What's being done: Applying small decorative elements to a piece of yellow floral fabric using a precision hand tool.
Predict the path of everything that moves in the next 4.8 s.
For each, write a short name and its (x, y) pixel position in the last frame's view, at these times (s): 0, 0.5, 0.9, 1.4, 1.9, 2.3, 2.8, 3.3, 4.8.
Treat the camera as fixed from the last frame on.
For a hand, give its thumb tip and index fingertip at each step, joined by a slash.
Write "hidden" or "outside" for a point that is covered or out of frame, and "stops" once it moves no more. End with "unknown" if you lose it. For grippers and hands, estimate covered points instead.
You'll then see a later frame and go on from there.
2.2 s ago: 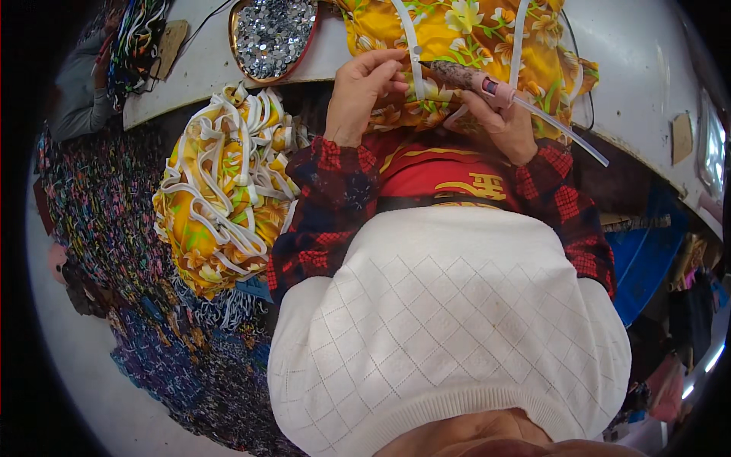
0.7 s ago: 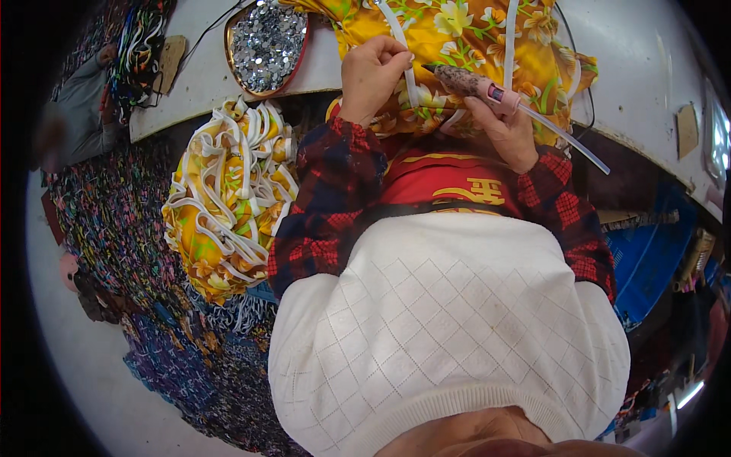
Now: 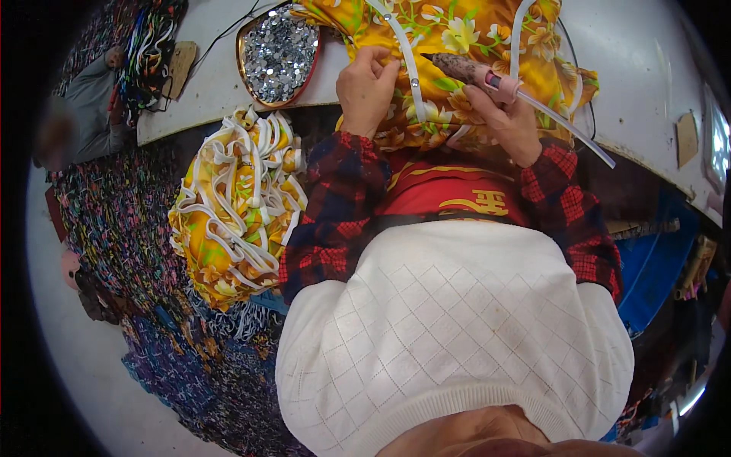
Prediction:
pink hot glue gun: (474, 73) (454, 57) (457, 63) (465, 68) (482, 71) (545, 83) (558, 55) (551, 51) (558, 92)
left hand: (392, 62)/(386, 60) (390, 48)/(387, 44) (397, 46)/(397, 41) (395, 51)/(394, 46) (308, 40)/(299, 42) (269, 61)/(267, 66) (258, 54)/(260, 54) (441, 10)/(443, 1) (488, 44)/(488, 40)
right hand: (469, 92)/(466, 81) (449, 72)/(455, 68) (452, 77)/(456, 69) (459, 84)/(460, 74) (478, 86)/(478, 78) (537, 97)/(538, 90) (547, 64)/(549, 68) (541, 59)/(542, 69) (549, 103)/(551, 104)

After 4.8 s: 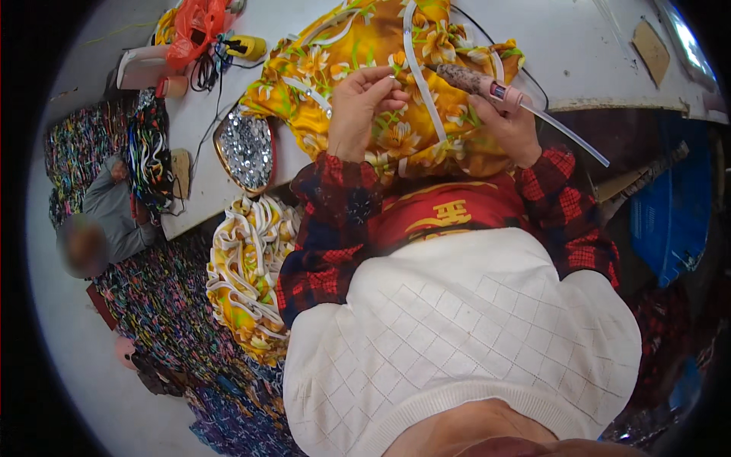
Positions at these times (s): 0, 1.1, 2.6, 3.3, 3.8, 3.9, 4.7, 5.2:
pink hot glue gun: (476, 83) (481, 116) (465, 85) (474, 82) (487, 82) (485, 79) (447, 96) (452, 105)
yellow floral garment with white trim: (383, 97) (383, 97) (383, 97) (383, 97) (379, 89) (374, 93) (268, 293) (268, 293)
left hand: (388, 76)/(392, 71) (426, 103)/(421, 106) (408, 75)/(408, 75) (296, 65)/(296, 66) (265, 77)/(260, 76) (247, 87)/(246, 84) (229, 382)/(230, 382) (322, 193)/(315, 182)
right hand: (470, 99)/(476, 98) (477, 133)/(480, 123) (460, 100)/(467, 99) (469, 99)/(475, 99) (482, 99)/(484, 94) (483, 97)/(484, 92) (453, 109)/(456, 105) (444, 120)/(444, 107)

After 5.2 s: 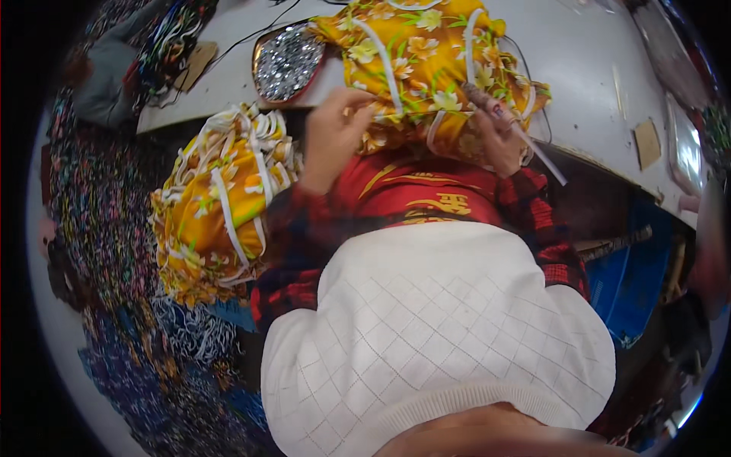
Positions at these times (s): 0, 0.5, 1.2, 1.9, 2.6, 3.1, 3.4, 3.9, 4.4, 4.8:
pink hot glue gun: (489, 106) (525, 75) (510, 36) (567, 39) (539, 81) (472, 74) (447, 59) (425, 44) stops
left hand: (363, 112)/(363, 100) (383, 107)/(377, 94) (349, 42)/(358, 48) (344, 43)/(338, 40) (294, 54)/(286, 51) (287, 44)/(288, 41) (268, 54)/(269, 56) (365, 35)/(368, 35) (378, 37)/(378, 38) (381, 38)/(380, 40)
right hand: (480, 114)/(481, 106) (513, 83)/(524, 78) (503, 44)/(501, 42) (549, 48)/(561, 57) (527, 95)/(525, 91) (467, 93)/(465, 93) (447, 72)/(447, 79) (423, 60)/(423, 55) (417, 63)/(410, 50) (417, 52)/(416, 51)

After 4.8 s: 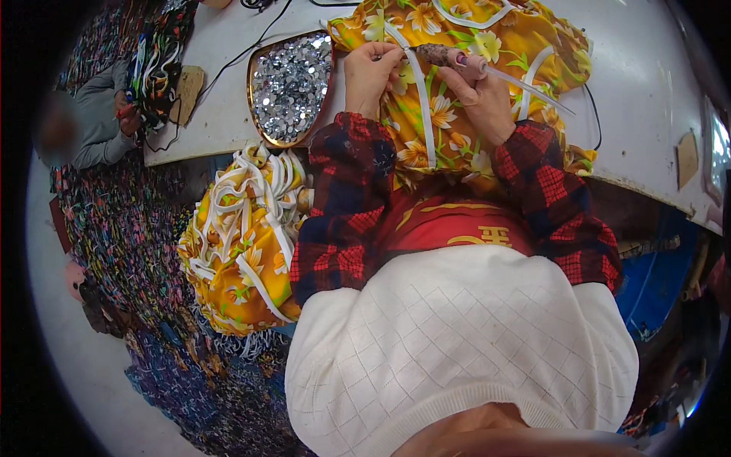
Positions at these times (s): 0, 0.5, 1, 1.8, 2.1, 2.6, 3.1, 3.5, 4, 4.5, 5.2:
pink hot glue gun: (451, 58) (459, 62) (477, 131) (473, 142) (476, 144) (483, 130) (465, 105) (464, 106) (472, 118) (490, 133) (566, 106)
handful of silver rhinestones: hidden hidden (389, 135) hidden hidden (365, 128) (391, 133) (390, 113) hidden hidden (449, 105)
left hand: (399, 49)/(398, 51) (404, 48)/(399, 55) (391, 105)/(397, 104) (411, 129)/(413, 120) (417, 130)/(417, 127) (365, 102)/(373, 98) (399, 107)/(407, 101) (397, 86)/(402, 86) (408, 91)/(411, 88) (416, 92)/(412, 92) (458, 82)/(467, 79)
right hand: (449, 75)/(446, 69) (452, 80)/(459, 75) (477, 146)/(491, 148) (473, 158)/(472, 151) (477, 160)/(476, 155) (481, 146)/(480, 141) (461, 123)/(463, 109) (458, 125)/(462, 109) (467, 135)/(469, 126) (487, 151)/(487, 143) (558, 118)/(564, 121)

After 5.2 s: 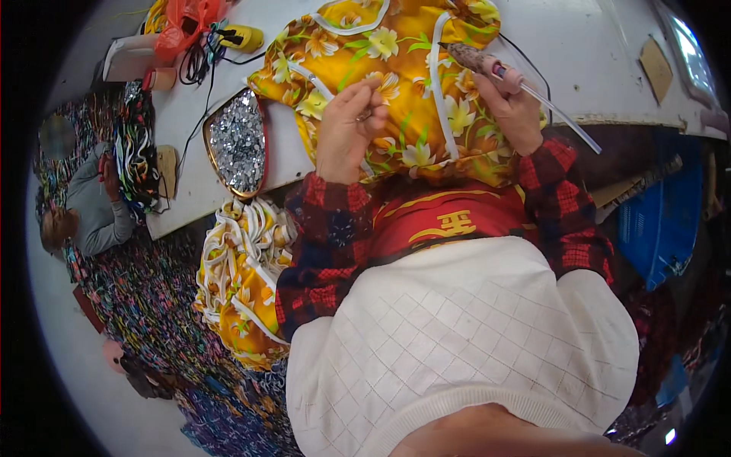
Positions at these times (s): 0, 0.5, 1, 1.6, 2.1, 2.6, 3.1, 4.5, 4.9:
pink hot glue gun: (483, 65) (476, 62) (479, 61) (487, 61) (500, 77) (487, 47) (478, 43) (484, 48) (487, 56)
handful of silver rhinestones: (364, 114) hidden hidden hidden (395, 80) hidden hidden hidden hidden
left hand: (363, 90)/(374, 82) (407, 51)/(411, 51) (426, 46)/(427, 47) (435, 41)/(432, 46) (402, 56)/(405, 53) (400, 58)/(406, 53) (422, 34)/(427, 34) (428, 44)/(432, 45) (436, 47)/(439, 48)
right hand: (479, 81)/(488, 81) (469, 74)/(477, 74) (470, 76)/(480, 80) (477, 74)/(487, 85) (492, 89)/(496, 90) (481, 62)/(486, 68) (472, 55)/(483, 69) (477, 60)/(484, 73) (483, 68)/(490, 76)

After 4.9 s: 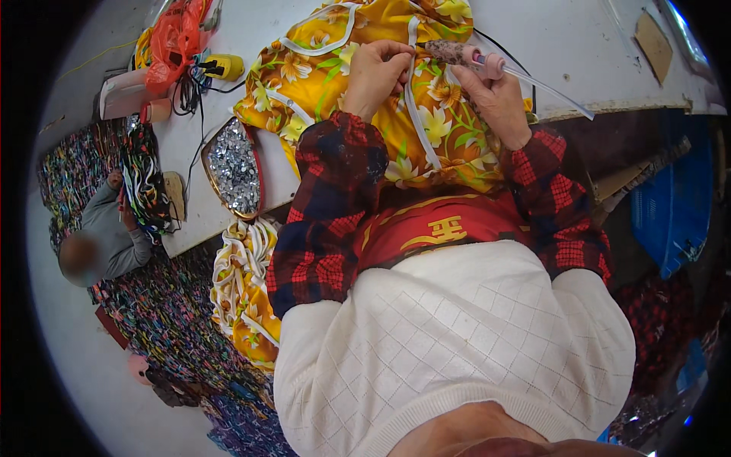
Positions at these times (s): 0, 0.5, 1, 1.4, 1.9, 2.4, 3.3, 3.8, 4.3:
pink hot glue gun: (463, 56) (458, 56) (460, 58) (456, 59) (461, 53) (445, 17) (476, 131) stops
left hand: (409, 54)/(413, 53) (409, 62)/(416, 56) (405, 63)/(411, 57) (407, 64)/(411, 59) (384, 68)/(389, 59) (395, 108)/(402, 98) (397, 123)/(399, 126) (409, 129)/(409, 131) (420, 125)/(416, 127)
right hand: (458, 71)/(469, 77) (453, 71)/(463, 74) (455, 73)/(461, 74) (455, 74)/(459, 73) (459, 65)/(464, 78) (452, 26)/(444, 35) (474, 151)/(476, 139) (474, 153)/(479, 144) (475, 151)/(479, 137)

